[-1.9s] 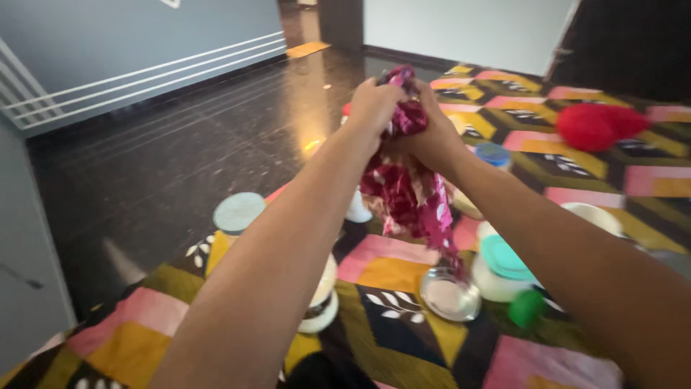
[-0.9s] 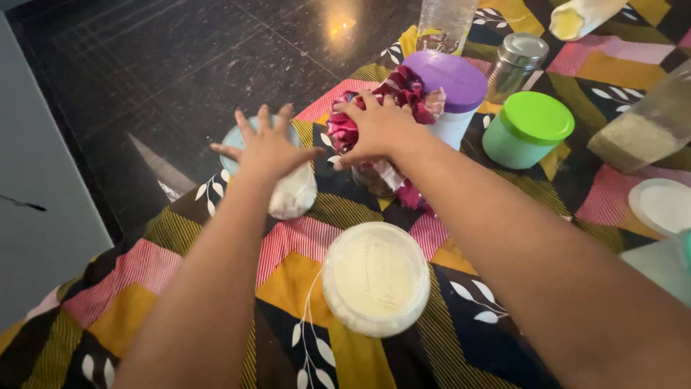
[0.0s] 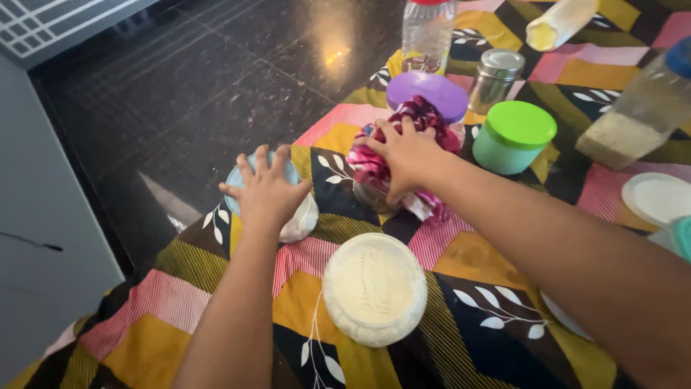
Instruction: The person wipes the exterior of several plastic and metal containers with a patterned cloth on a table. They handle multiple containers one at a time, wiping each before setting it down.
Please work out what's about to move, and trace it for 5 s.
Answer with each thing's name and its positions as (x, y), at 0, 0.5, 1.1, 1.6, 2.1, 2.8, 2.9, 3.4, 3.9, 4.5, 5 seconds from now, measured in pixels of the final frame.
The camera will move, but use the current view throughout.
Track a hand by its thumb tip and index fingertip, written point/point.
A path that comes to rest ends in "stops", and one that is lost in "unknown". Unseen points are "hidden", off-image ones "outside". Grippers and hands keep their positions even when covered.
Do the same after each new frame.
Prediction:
pink patterned cloth: (402, 153) (438, 177) (445, 221) (499, 212) (542, 213) (557, 217) (557, 214) (559, 215) (551, 220) (571, 265) (552, 238)
steel canister with knobbed lid: (378, 189) (399, 210) (416, 236) (448, 229) (522, 244) (526, 243) (524, 227) (527, 210) (521, 213) (534, 205) (528, 219)
clear jar with light blue lid: (276, 201) (274, 199) (284, 204) (276, 215) (286, 208) (409, 210) stops
left hand: (308, 183)/(283, 146) (305, 183)/(283, 145) (316, 185)/(293, 147) (305, 195)/(274, 148) (305, 201)/(279, 141) (487, 182)/(451, 162) (504, 193)/(475, 176) (509, 194)/(495, 180) (501, 194)/(489, 176) (498, 188)/(501, 180) (509, 193)/(510, 184)
right hand: (396, 206)/(359, 142) (434, 219)/(392, 148) (420, 263)/(405, 187) (477, 234)/(480, 154) (510, 248)/(502, 174) (514, 210)/(545, 165) (534, 193)/(560, 166) (547, 165)/(562, 153) (532, 169)/(553, 146) (545, 229)/(569, 206) (518, 177)/(539, 166)

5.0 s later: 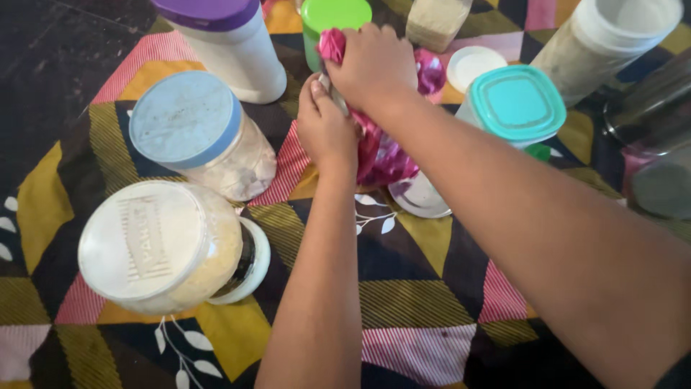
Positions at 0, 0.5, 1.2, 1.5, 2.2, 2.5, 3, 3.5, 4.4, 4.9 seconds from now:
pink patterned cloth: (380, 124) (374, 82) (380, 130) (380, 133) (376, 148) (385, 149) (383, 141) (413, 213) (421, 196) (421, 196)
steel canister with knobbed lid: (343, 106) (349, 104) (356, 91) (347, 91) (354, 87) (353, 90) (347, 104) (380, 111) (373, 114) (384, 118)
left hand: (316, 80)/(321, 70) (311, 86)/(313, 78) (313, 77)/(314, 67) (315, 79)/(313, 70) (312, 78)/(309, 67) (317, 78)/(313, 69) (316, 84)/(316, 74) (388, 62)/(335, 29) (382, 134)/(412, 49) (386, 143)/(411, 54)
right hand: (328, 60)/(348, 43) (318, 73)/(326, 22) (378, 132)/(368, 103) (360, 88)/(365, 60) (363, 121)/(357, 101) (368, 87)/(361, 75) (357, 64)/(355, 52) (420, 188)/(433, 142) (363, 158)/(407, 73) (366, 164)/(406, 72)

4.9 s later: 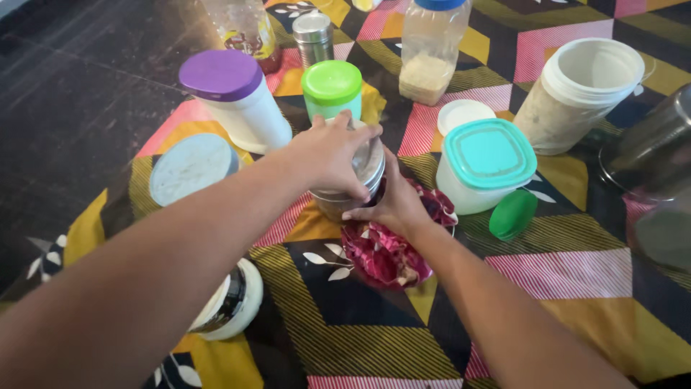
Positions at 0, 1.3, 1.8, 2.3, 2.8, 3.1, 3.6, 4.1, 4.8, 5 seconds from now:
pink patterned cloth: (391, 246) (391, 246) (391, 246) (391, 246) (391, 246) (393, 249) (296, 128) (224, 237) (231, 206) (176, 212)
steel canister with knobbed lid: (348, 182) (339, 174) (347, 176) (342, 175) (338, 192) (314, 181) (314, 181) (314, 181) (314, 181) hidden
left hand: (358, 201)/(379, 126) (379, 117)/(361, 120) (376, 121)/(367, 120) (374, 120)/(362, 120) (364, 109)/(334, 86) (291, 155)/(259, 152) (246, 120)/(240, 109) (249, 132)/(240, 104) (221, 110)/(230, 106) (293, 138)/(268, 94)
right hand: (345, 219)/(379, 139) (341, 215)/(373, 146) (335, 209)/(375, 137) (337, 213)/(373, 139) (337, 212)/(365, 147) (410, 210)/(417, 187) (435, 9)/(422, 15) (316, 101)/(298, 50) (305, 118)/(310, 86) (311, 78)/(310, 90)

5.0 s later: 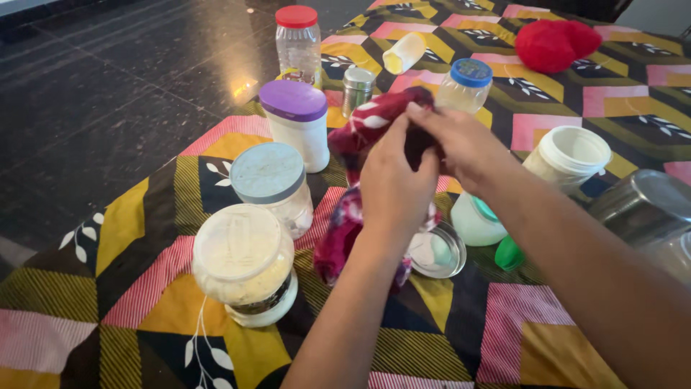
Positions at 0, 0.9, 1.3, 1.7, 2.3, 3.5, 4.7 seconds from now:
pink patterned cloth: (365, 178) (425, 145) (430, 164) (422, 182) (427, 179) (420, 210) (415, 221)
left hand: (421, 148)/(409, 118) (426, 164)/(426, 108) (418, 176)/(430, 106) (390, 153)/(373, 120) (394, 179)/(360, 145) (411, 185)/(357, 155) (398, 184)/(350, 153)
right hand: (420, 114)/(410, 121) (445, 90)/(435, 71) (434, 103)/(417, 73) (415, 112)/(423, 61) (395, 140)/(410, 114) (395, 181)/(396, 168) (382, 183)/(391, 170)

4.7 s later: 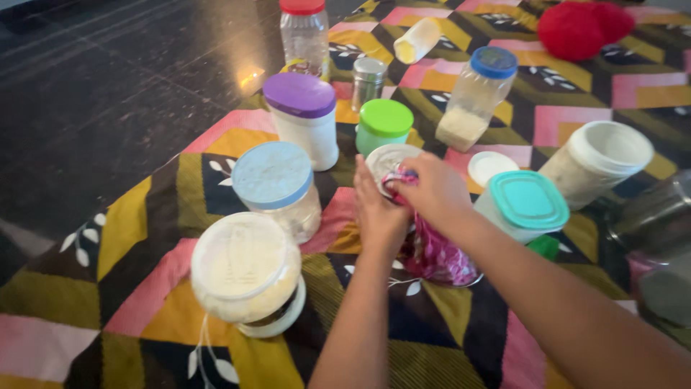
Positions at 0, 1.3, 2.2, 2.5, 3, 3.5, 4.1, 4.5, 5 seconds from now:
pink patterned cloth: (430, 238) (413, 231) (419, 235) (417, 222) (437, 251) (446, 221) (448, 238) (435, 259) (424, 241)
steel canister with knobbed lid: (393, 182) (379, 194) (384, 181) (388, 183) (412, 188) (412, 174) (407, 201) (398, 203) (387, 206)
left hand: (408, 189)/(355, 155) (387, 186)/(359, 164) (405, 190)/(359, 169) (404, 187)/(361, 164) (420, 192)/(384, 138) (440, 189)/(400, 150) (396, 188)/(374, 192) (362, 181)/(371, 177) (358, 186)/(371, 180)
right hand: (390, 189)/(401, 174) (361, 154)/(371, 148) (383, 163)/(395, 154) (385, 147)/(396, 135) (416, 193)/(424, 182) (414, 140)/(430, 131) (415, 172)/(424, 156) (389, 203)/(386, 192) (383, 167)/(382, 162)

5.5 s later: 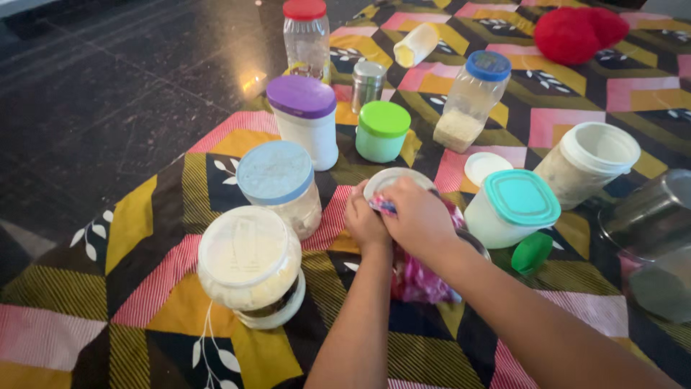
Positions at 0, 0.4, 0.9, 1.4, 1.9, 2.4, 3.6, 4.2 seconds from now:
pink patterned cloth: (421, 259) (420, 249) (420, 259) (427, 247) (419, 250) (428, 266) (437, 252) (434, 227)
steel canister with knobbed lid: (394, 200) (387, 200) (386, 203) (391, 206) (388, 201) (389, 211) (407, 209) (397, 196)
left hand: (353, 191)/(367, 181) (357, 188)/(368, 183) (357, 191)/(371, 187) (364, 184)/(368, 184) (362, 184)/(364, 183) (363, 189)/(376, 180) (370, 183)/(369, 181) (382, 181)/(378, 173)
right hand: (382, 209)/(383, 200) (381, 193)/(385, 183) (379, 199)/(384, 189) (392, 185)/(401, 176) (382, 193)/(391, 182) (386, 204)/(393, 190) (431, 187)/(443, 178) (400, 160)/(407, 151)

